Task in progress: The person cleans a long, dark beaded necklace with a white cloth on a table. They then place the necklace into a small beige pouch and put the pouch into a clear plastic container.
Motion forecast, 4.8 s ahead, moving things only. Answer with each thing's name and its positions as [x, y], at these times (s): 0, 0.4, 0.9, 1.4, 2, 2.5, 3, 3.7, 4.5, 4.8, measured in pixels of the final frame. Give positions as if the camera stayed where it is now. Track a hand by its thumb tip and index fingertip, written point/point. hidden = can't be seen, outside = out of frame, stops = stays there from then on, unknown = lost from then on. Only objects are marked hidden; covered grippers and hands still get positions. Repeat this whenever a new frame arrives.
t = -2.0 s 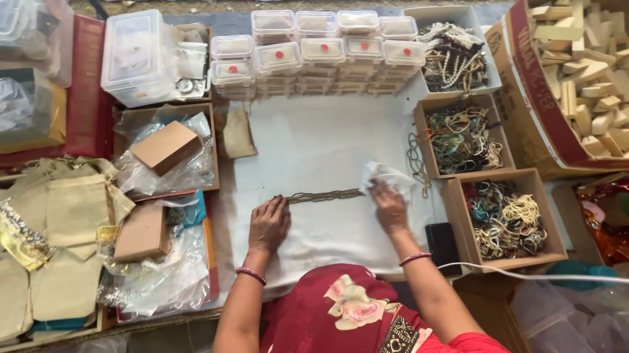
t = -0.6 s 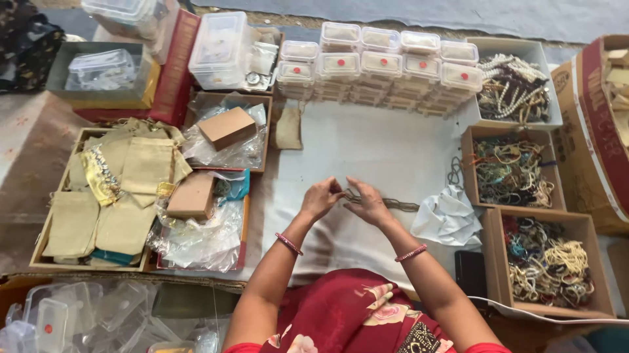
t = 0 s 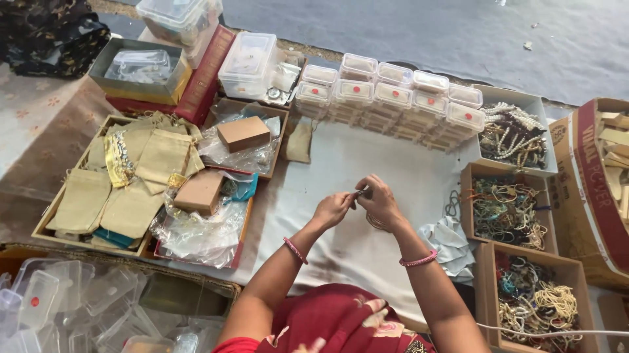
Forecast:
dark beaded necklace: [366, 204] [356, 195] [356, 204] [357, 208] [360, 203] [347, 191] [356, 198] [346, 193] stops
left hand: [357, 195]/[359, 200] [355, 182]/[367, 186] [350, 197]/[349, 197] [352, 205]/[355, 213] [355, 192]/[368, 194] [338, 172]/[351, 180] [359, 204]/[357, 203] [350, 188]/[354, 189] [355, 195]/[359, 201] [351, 195]/[353, 204]
right hand: [356, 196]/[356, 189] [358, 199]/[351, 192] [365, 198]/[361, 190] [362, 206]/[363, 201] [370, 196]/[359, 193] [359, 206]/[355, 202] [364, 195]/[361, 196] [350, 210]/[354, 210] [356, 200]/[358, 197] [355, 206]/[359, 185]

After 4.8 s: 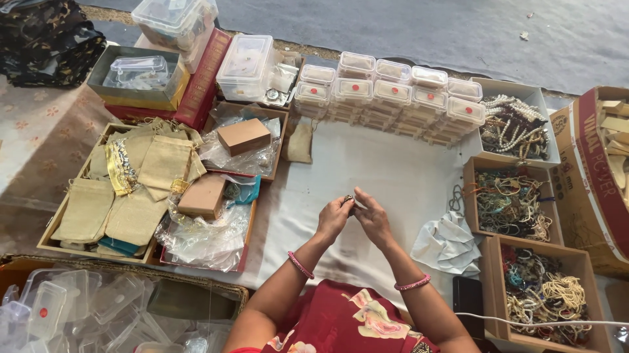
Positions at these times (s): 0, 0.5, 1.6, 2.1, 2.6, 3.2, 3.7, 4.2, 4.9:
dark beaded necklace: [349, 200] [351, 206] [365, 222] [371, 220] [368, 224] [362, 225] [365, 228] stops
left hand: [351, 198]/[354, 207] [353, 204]/[353, 208] [367, 234]/[362, 214] [238, 182]/[239, 187] [232, 167]/[232, 159] [249, 193]/[241, 186] [242, 184]/[236, 171] [223, 153]/[223, 148] [243, 149]/[234, 141]
right hand: [356, 209]/[359, 188] [353, 214]/[351, 195] [367, 211]/[355, 205] [378, 210]/[370, 207] [373, 214]/[361, 214] [368, 214]/[357, 215] [370, 218]/[361, 216] [372, 217]/[367, 215] [374, 218]/[368, 216]

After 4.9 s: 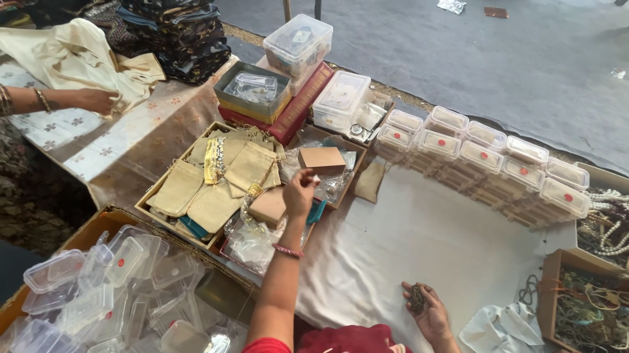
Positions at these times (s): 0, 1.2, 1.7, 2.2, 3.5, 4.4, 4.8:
dark beaded necklace: [417, 298] [409, 280] [418, 271] [408, 277] [400, 269] stops
small clear plastic bag: [312, 179] [400, 273] stops
left hand: [315, 181]/[309, 173] [398, 274]/[416, 250] [406, 273]/[404, 258] [401, 272]/[406, 264] [404, 275]/[408, 240] [402, 280]/[412, 245] [400, 280]/[411, 240]
right hand: [425, 289]/[418, 285] [411, 266]/[409, 264] [412, 267]/[417, 255] [402, 280]/[402, 269] [404, 276]/[416, 266] [407, 278]/[409, 275] [420, 282]/[423, 272]

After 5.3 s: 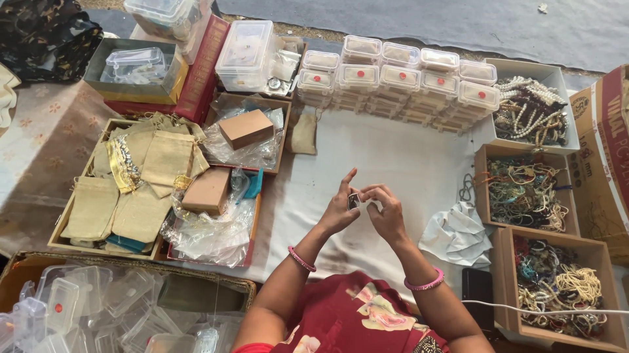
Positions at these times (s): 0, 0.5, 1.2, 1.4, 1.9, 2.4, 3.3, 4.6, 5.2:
dark beaded necklace: [353, 200] [360, 215] [376, 204] [376, 209] [370, 207] [370, 211] [389, 209] [401, 201] [398, 202]
small clear plastic bag: [353, 200] [359, 214] [376, 204] [376, 209] [371, 206] [371, 210] [389, 209] [401, 201] [398, 202]
small beige pouch: hidden hidden [170, 151] [172, 149] [170, 141] [179, 141] [361, 125] [368, 182] [381, 180]
left hand: [354, 210]/[353, 169] [335, 214]/[329, 181] [162, 171]/[138, 168] [154, 166]/[148, 164] [160, 162]/[150, 156] [164, 133]/[159, 136] [344, 140]/[350, 137] [368, 200]/[366, 198] [385, 202]/[396, 189]
right hand: [370, 202]/[364, 197] [363, 217]/[365, 213] [384, 200]/[384, 192] [386, 206]/[384, 199] [380, 205]/[380, 197] [381, 208]/[381, 201] [411, 209]/[415, 201] [394, 208]/[404, 204] [391, 202]/[401, 195]

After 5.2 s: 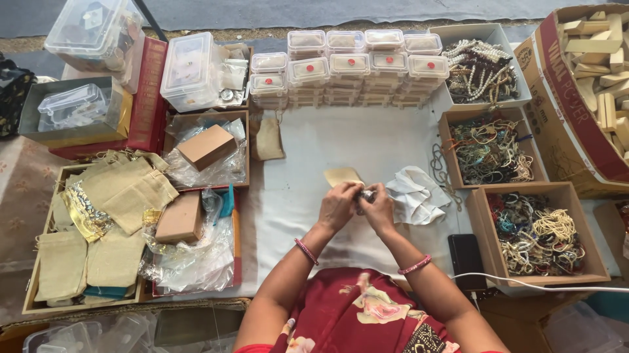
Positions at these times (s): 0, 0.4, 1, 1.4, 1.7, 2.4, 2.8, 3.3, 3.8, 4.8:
dark beaded necklace: [366, 195] [356, 181] hidden hidden hidden hidden hidden hidden hidden hidden
white cloth: [417, 195] [417, 195] [417, 195] [417, 195] [417, 195] [397, 237] [389, 205] [391, 195] [396, 196] [400, 218]
small clear plastic bag: [366, 195] [357, 180] hidden hidden hidden hidden hidden hidden hidden hidden
small beige pouch: [343, 178] [349, 184] [353, 190] [352, 208] [361, 207] [395, 203] stops
clear hinged plastic container: hidden hidden hidden hidden hidden hidden hidden outside outside [110, 341]
left hand: [352, 200]/[359, 185] [346, 181]/[354, 172] [347, 185]/[358, 182] [345, 193]/[351, 195] [364, 198]/[362, 193] [381, 207]/[379, 204] [251, 217]/[246, 214] outside outside outside/[63, 336]
right hand: [359, 197]/[367, 188] [358, 201]/[363, 181] [359, 206]/[359, 196] [364, 208]/[372, 204] [386, 187]/[393, 177] [409, 224]/[405, 225] [375, 199]/[385, 182] [373, 190]/[378, 176] [377, 192]/[382, 181] [389, 213]/[390, 200]

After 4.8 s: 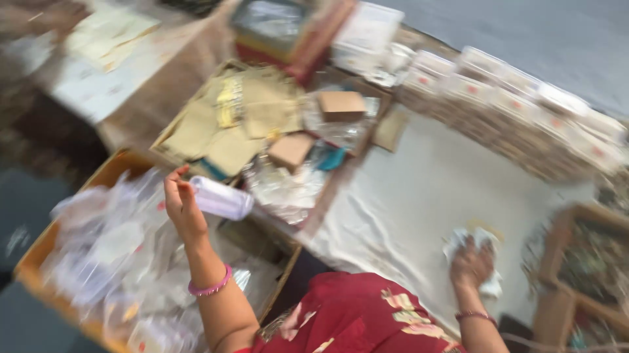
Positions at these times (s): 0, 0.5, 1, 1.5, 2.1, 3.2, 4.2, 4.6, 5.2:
white cloth: [472, 257] [530, 253] [552, 221] [485, 235] [474, 218] [473, 218] [468, 207] [479, 210] [474, 197]
clear hinged plastic container: [218, 197] [475, 206] [442, 222] [440, 211] [438, 208] stops
left hand: [187, 180]/[191, 174] [456, 232]/[458, 221] [416, 241]/[429, 227] [414, 231]/[415, 217] [415, 231]/[418, 211] [417, 234]/[422, 195] [419, 234]/[421, 198] stops
right hand: [462, 246]/[470, 236] [493, 252]/[508, 242] [470, 229]/[492, 220] [431, 228]/[430, 218] [425, 226]/[421, 218] [435, 231]/[428, 227] [445, 212]/[452, 207] [440, 210]/[434, 196] [422, 200]/[419, 189]

